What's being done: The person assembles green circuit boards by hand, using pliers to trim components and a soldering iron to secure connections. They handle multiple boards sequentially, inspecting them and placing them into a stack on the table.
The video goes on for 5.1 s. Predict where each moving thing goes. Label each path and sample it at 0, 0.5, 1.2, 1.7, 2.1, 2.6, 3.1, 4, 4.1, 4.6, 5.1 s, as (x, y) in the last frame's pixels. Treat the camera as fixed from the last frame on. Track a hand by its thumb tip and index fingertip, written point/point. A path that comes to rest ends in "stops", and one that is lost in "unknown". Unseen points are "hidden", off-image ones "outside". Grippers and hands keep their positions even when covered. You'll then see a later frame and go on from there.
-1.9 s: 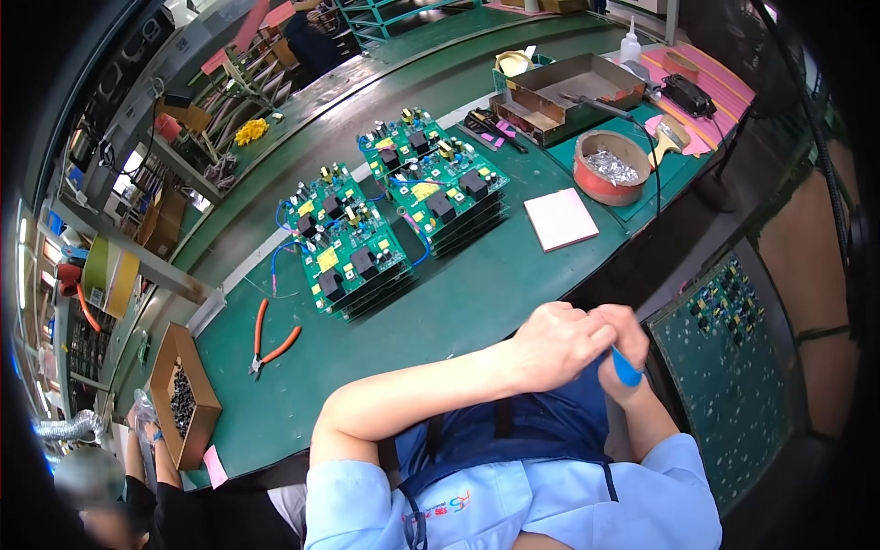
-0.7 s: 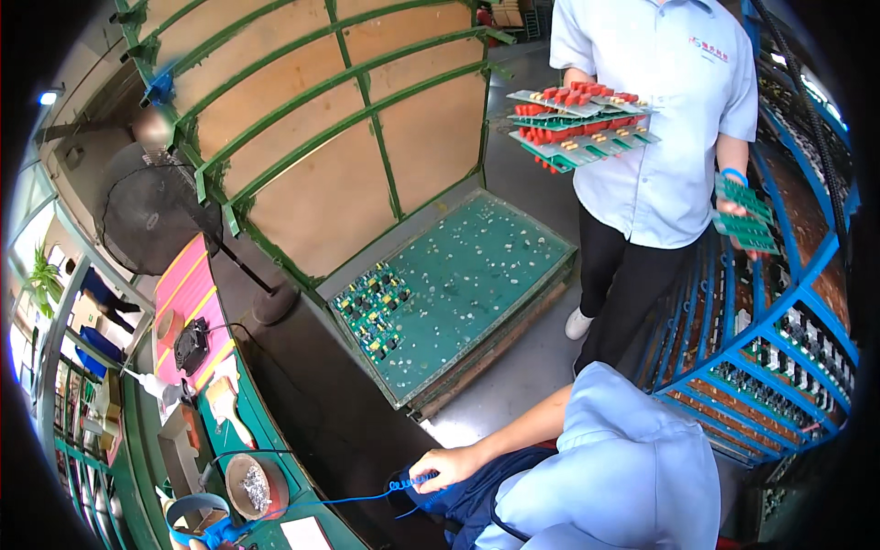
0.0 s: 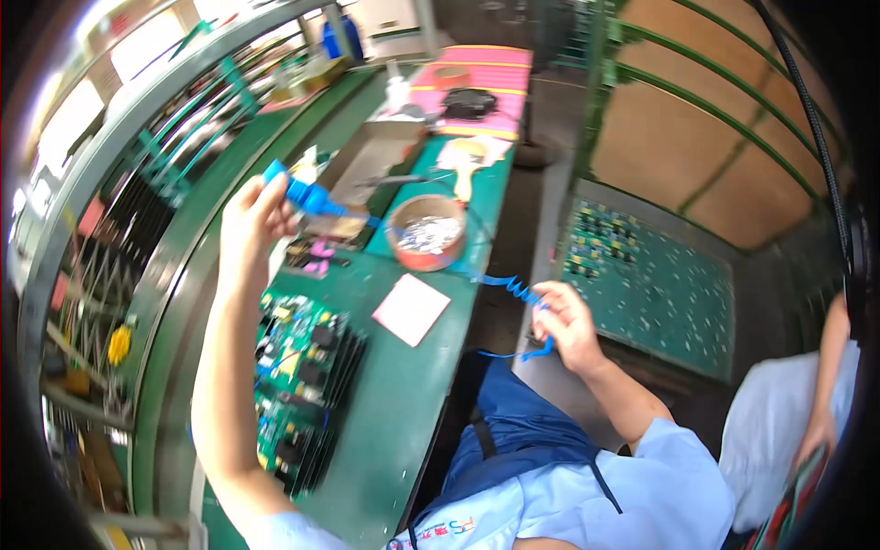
blue anti-static strap with coiled cord: (305, 195) (258, 227) hidden hidden hidden hidden hidden hidden hidden hidden hidden
left hand: (279, 178)/(280, 194) (239, 217)/(234, 223) (422, 462)/(400, 444) (401, 463)/(389, 450) (398, 472)/(385, 455) (399, 467)/(384, 452) (401, 469)/(386, 452) (405, 470)/(385, 453) stops
right hand: (536, 314)/(532, 290) (416, 277)/(405, 268) (446, 549)/outside (479, 518)/(471, 520) (467, 525)/(460, 528) (468, 517)/(461, 528) (472, 516)/(463, 528) (474, 516)/(468, 532) stops

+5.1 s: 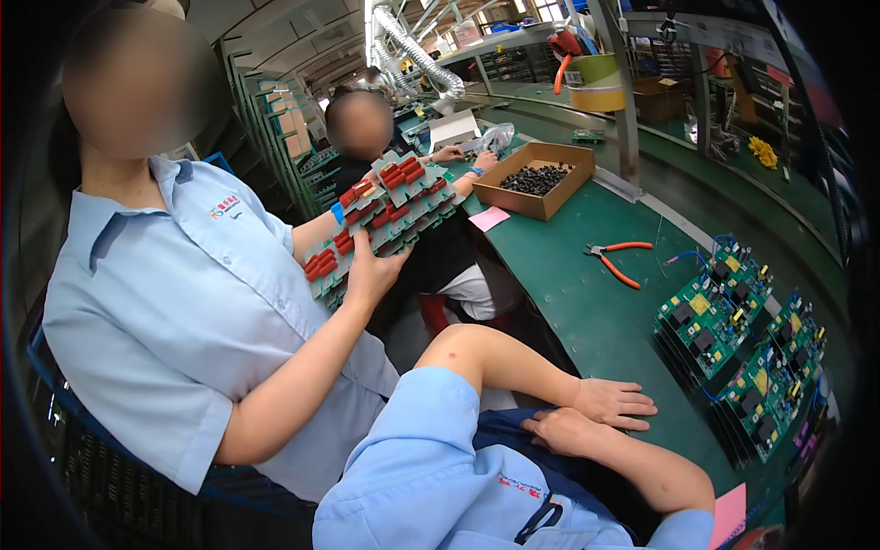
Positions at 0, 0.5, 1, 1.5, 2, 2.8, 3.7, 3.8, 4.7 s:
right hand: (534, 443)/(527, 428) (533, 443)/(526, 428) (532, 441)/(526, 429) (531, 435)/(522, 429) (528, 437)/(522, 429) (545, 436)/(535, 427) stops

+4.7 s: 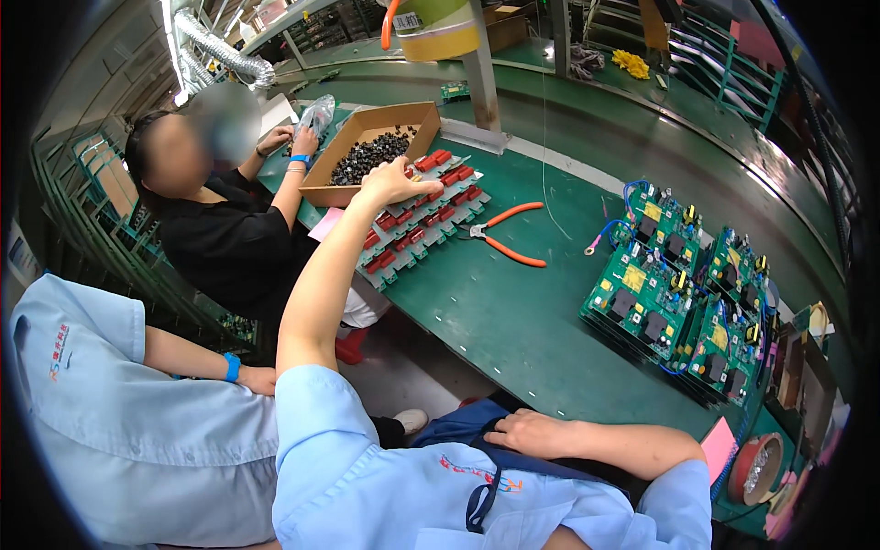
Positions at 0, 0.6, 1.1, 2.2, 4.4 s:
small green circuit board with red capacitors: (429, 168) (416, 150) (417, 171) (425, 177) (428, 194)
left hand: (437, 191)/(402, 160) (382, 129)/(424, 131) (353, 158)/(429, 138) (365, 165)/(436, 151) (372, 181)/(436, 163)

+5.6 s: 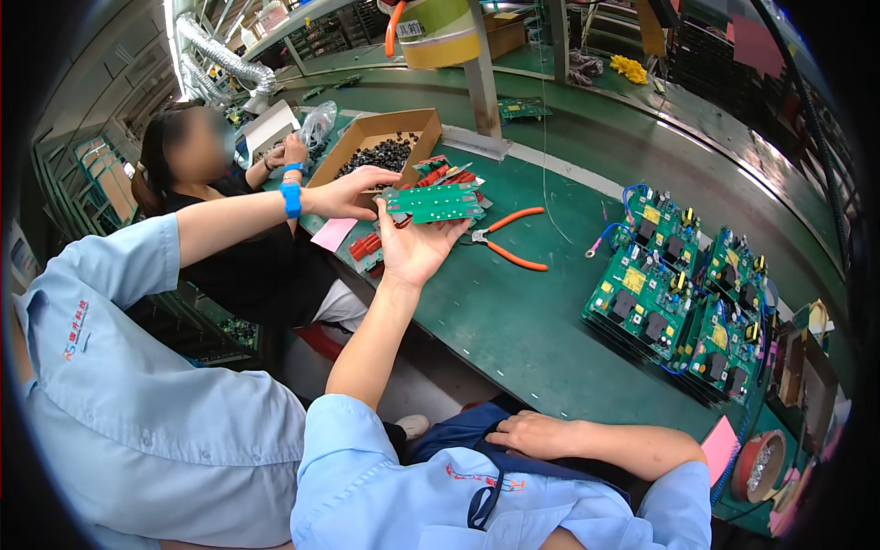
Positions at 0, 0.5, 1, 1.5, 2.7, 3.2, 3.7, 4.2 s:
orange-handled cutting pliers: (500, 238) (500, 238) (500, 238) (500, 238) (500, 238) (499, 256) (494, 280) (494, 269)
small green circuit board with red capacitors: (432, 203) (435, 207) (438, 230) (477, 279) (442, 287) (435, 281) (432, 283) (439, 283)
left hand: (377, 197)/(439, 180) (382, 200)/(445, 195) (384, 216)/(443, 210) (413, 284)/(475, 245) (407, 259)/(465, 257) (397, 256)/(449, 250) (396, 258)/(444, 250) (402, 264)/(446, 254)
right hand: (509, 453)/(494, 441) (510, 453)/(493, 440) (503, 440)/(493, 427) (529, 287)/(515, 274) (509, 307)/(510, 278) (503, 300)/(501, 284) (507, 304)/(513, 267) (516, 296)/(516, 255)

